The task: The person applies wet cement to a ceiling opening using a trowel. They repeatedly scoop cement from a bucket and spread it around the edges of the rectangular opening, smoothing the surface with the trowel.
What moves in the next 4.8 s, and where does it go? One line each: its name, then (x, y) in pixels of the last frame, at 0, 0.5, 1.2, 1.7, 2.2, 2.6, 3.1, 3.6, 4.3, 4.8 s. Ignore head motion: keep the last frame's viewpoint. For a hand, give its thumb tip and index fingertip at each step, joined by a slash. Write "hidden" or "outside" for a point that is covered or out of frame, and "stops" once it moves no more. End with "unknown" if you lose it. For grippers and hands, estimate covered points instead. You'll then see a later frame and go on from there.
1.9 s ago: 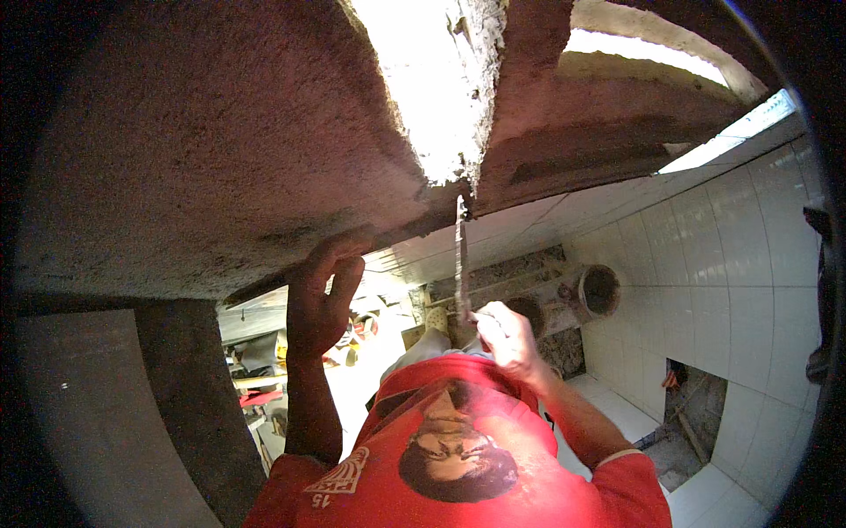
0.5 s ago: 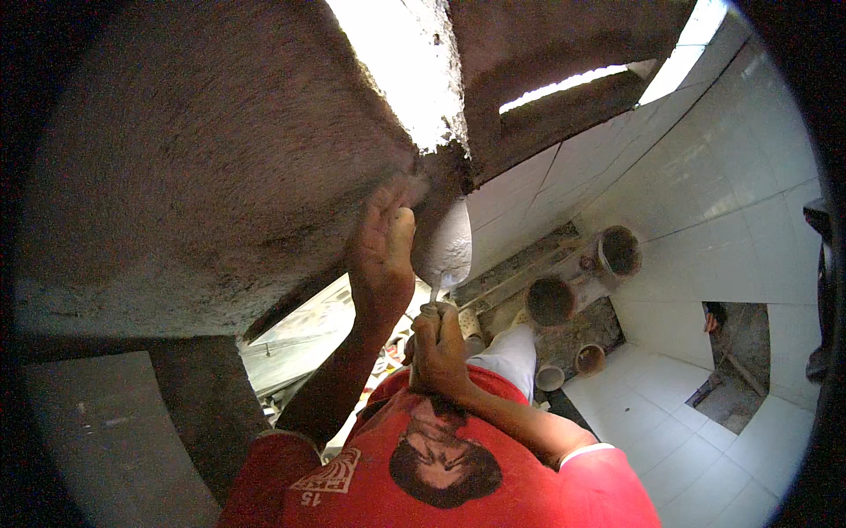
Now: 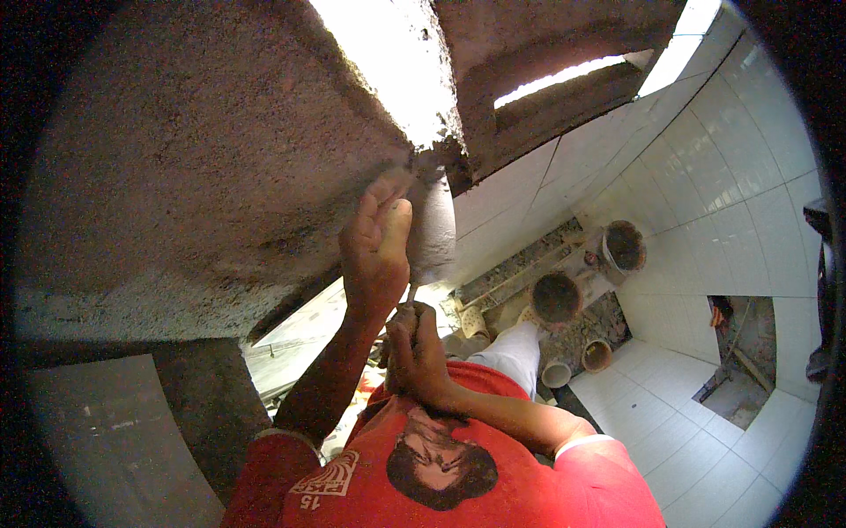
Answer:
metal masonry trowel: (428, 251) (431, 247) (506, 197) (488, 172) (463, 139) (440, 132) (443, 127) (475, 178) (436, 214) (371, 247)
left hand: (402, 203)/(401, 176) (402, 208)/(398, 173) (412, 202)/(415, 170) (408, 207)/(413, 179) (412, 219)/(422, 197) (397, 223)/(409, 207) (396, 235)/(403, 221) (402, 244)/(410, 234) (377, 249)/(383, 245) (321, 268)/(317, 256)
right hand: (394, 321)/(402, 310) (408, 336)/(418, 321) (484, 300)/(491, 278) (489, 287)/(496, 260) (459, 244)/(469, 224) (449, 221)/(457, 191) (438, 212)/(447, 191) (480, 287)/(489, 251) (444, 270)/(447, 270) (383, 301)/(368, 304)

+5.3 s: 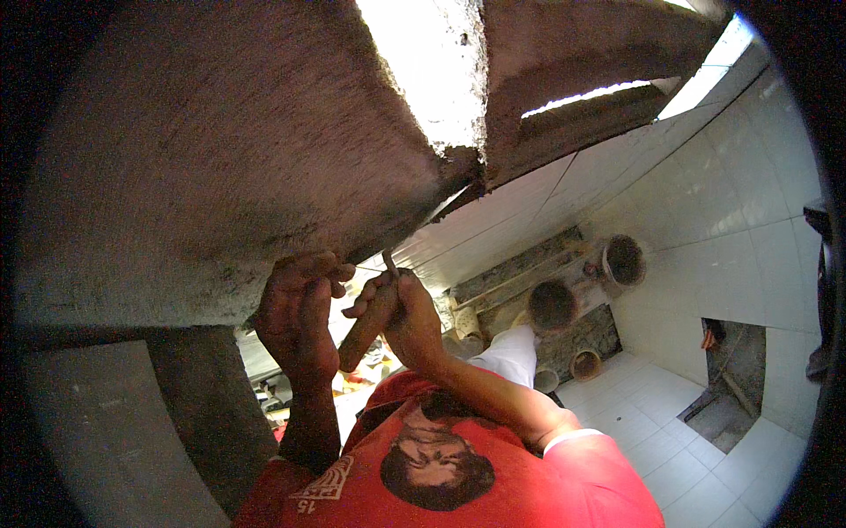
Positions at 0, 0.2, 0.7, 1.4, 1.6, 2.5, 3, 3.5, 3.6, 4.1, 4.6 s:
metal masonry trowel: (394, 235) (382, 238) (454, 251) (558, 188) (565, 166) (555, 329) (544, 311) (547, 314) (556, 311) (537, 313) (549, 310)
left hand: (324, 276)/(320, 258) (305, 282)/(303, 261) (307, 273)/(306, 255) (373, 267)/(382, 251) (366, 267)/(375, 253) (484, 293)/(471, 305) (467, 317)/(457, 320) (457, 318)/(452, 319) (455, 317)/(450, 318) (452, 322)/(445, 327) (455, 320)/(448, 326)
right hand: (408, 272)/(376, 284) (385, 267)/(362, 278) (460, 312)/(465, 308) (604, 211)/(609, 204) (616, 194)/(622, 189) (549, 337)/(554, 335) (538, 330)/(542, 329) (544, 328)/(549, 329) (554, 326)/(558, 330) (543, 328)/(542, 328) (548, 327)/(550, 331)

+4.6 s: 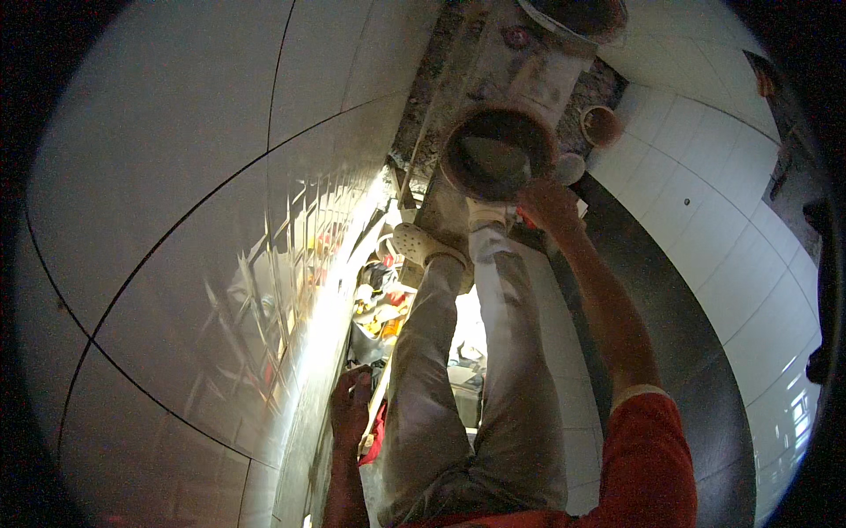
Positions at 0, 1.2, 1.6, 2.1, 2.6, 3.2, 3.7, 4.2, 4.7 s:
metal masonry trowel: (508, 165) (519, 199) (685, 321) hidden hidden hidden hidden hidden hidden
left hand: (365, 376)/(368, 372) (353, 383)/(354, 376) (332, 423)/(334, 401) unknown
right hand: (525, 197)/(533, 198) (564, 223)/(572, 221) (710, 408)/(737, 363) unknown

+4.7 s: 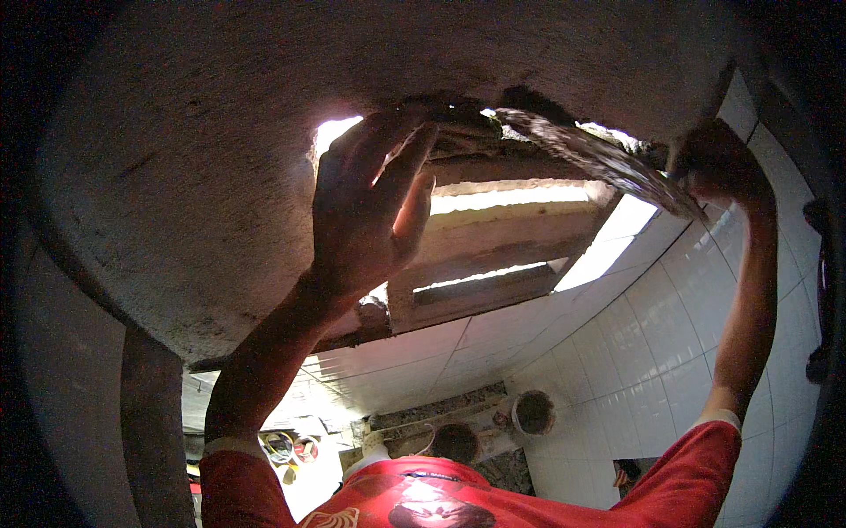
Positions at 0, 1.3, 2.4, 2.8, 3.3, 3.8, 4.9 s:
metal masonry trowel: (621, 172) (567, 112) (530, 129) (530, 113) (575, 100) (512, 119) (539, 115)
left hand: (418, 180)/(432, 131) (406, 186)/(396, 132) (395, 172)/(399, 135) (387, 144)/(382, 118) (386, 137)/(388, 116) (368, 145)/(381, 118) (375, 138)/(394, 129)
right hand: (683, 187)/(675, 171) (634, 156)/(644, 148) (606, 170)/(614, 154) (609, 147)/(613, 131) (641, 143)/(642, 137) (589, 149)/(593, 138) (617, 141)/(618, 131)

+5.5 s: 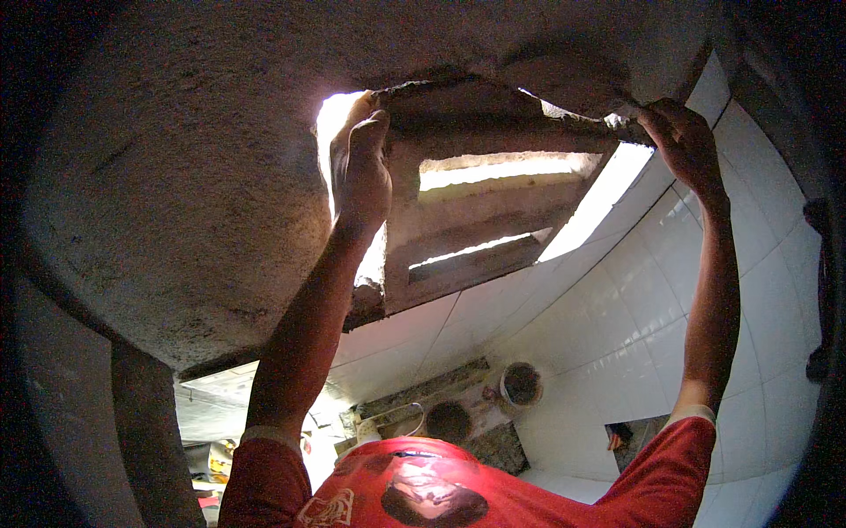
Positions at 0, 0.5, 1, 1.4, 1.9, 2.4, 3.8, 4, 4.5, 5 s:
metal masonry trowel: (584, 83) (586, 76) (553, 70) (526, 79) (551, 78) (543, 78) (570, 96) (576, 98) (590, 109) (629, 110)
left hand: (374, 113)/(389, 110) (372, 112)/(380, 103) (373, 113)/(386, 105) (375, 112)/(389, 110) (369, 122)/(379, 99) (366, 120)/(378, 100) (346, 139)/(353, 105) (347, 139)/(353, 109) (337, 141)/(343, 110) (342, 137)/(345, 105)
right hand: (643, 111)/(646, 113) (641, 103)/(644, 100) (611, 96)/(616, 94) (598, 102)/(600, 93) (626, 107)/(627, 105) (614, 104)/(616, 102) (619, 120)/(622, 115) (635, 119)/(636, 115) (634, 130)/(636, 126) (660, 138)/(658, 137)

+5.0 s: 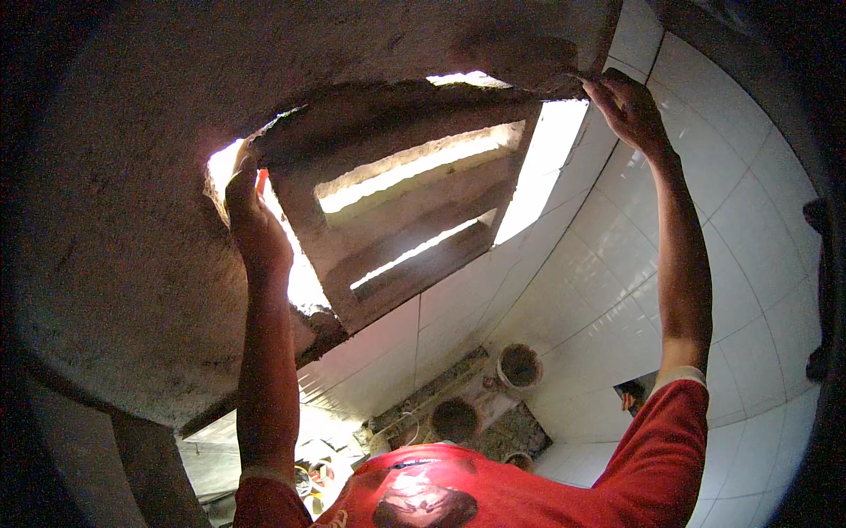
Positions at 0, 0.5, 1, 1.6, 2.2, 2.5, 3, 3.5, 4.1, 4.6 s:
metal masonry trowel: (545, 66) (543, 73) (621, 156) (476, 435) (454, 426) (451, 430) (452, 435) (444, 429) (448, 428) (454, 432)
left hand: (254, 179)/(249, 148) (258, 176)/(251, 149) (263, 218)/(228, 180) (409, 414)/(404, 413) (369, 432)/(364, 434) (368, 432)/(363, 432) (365, 431)/(362, 432) (359, 433)/(356, 434) (368, 429)/(360, 431) (367, 427)/(361, 429)
right hand: (585, 86)/(585, 86) (584, 86)/(583, 85) (624, 202)/(622, 202) (470, 458)/(474, 456) (451, 443)/(456, 438) (442, 447)/(451, 441) (442, 444)/(447, 448) (446, 437)/(443, 444) (447, 443)/(452, 443) (450, 445)/(454, 450)

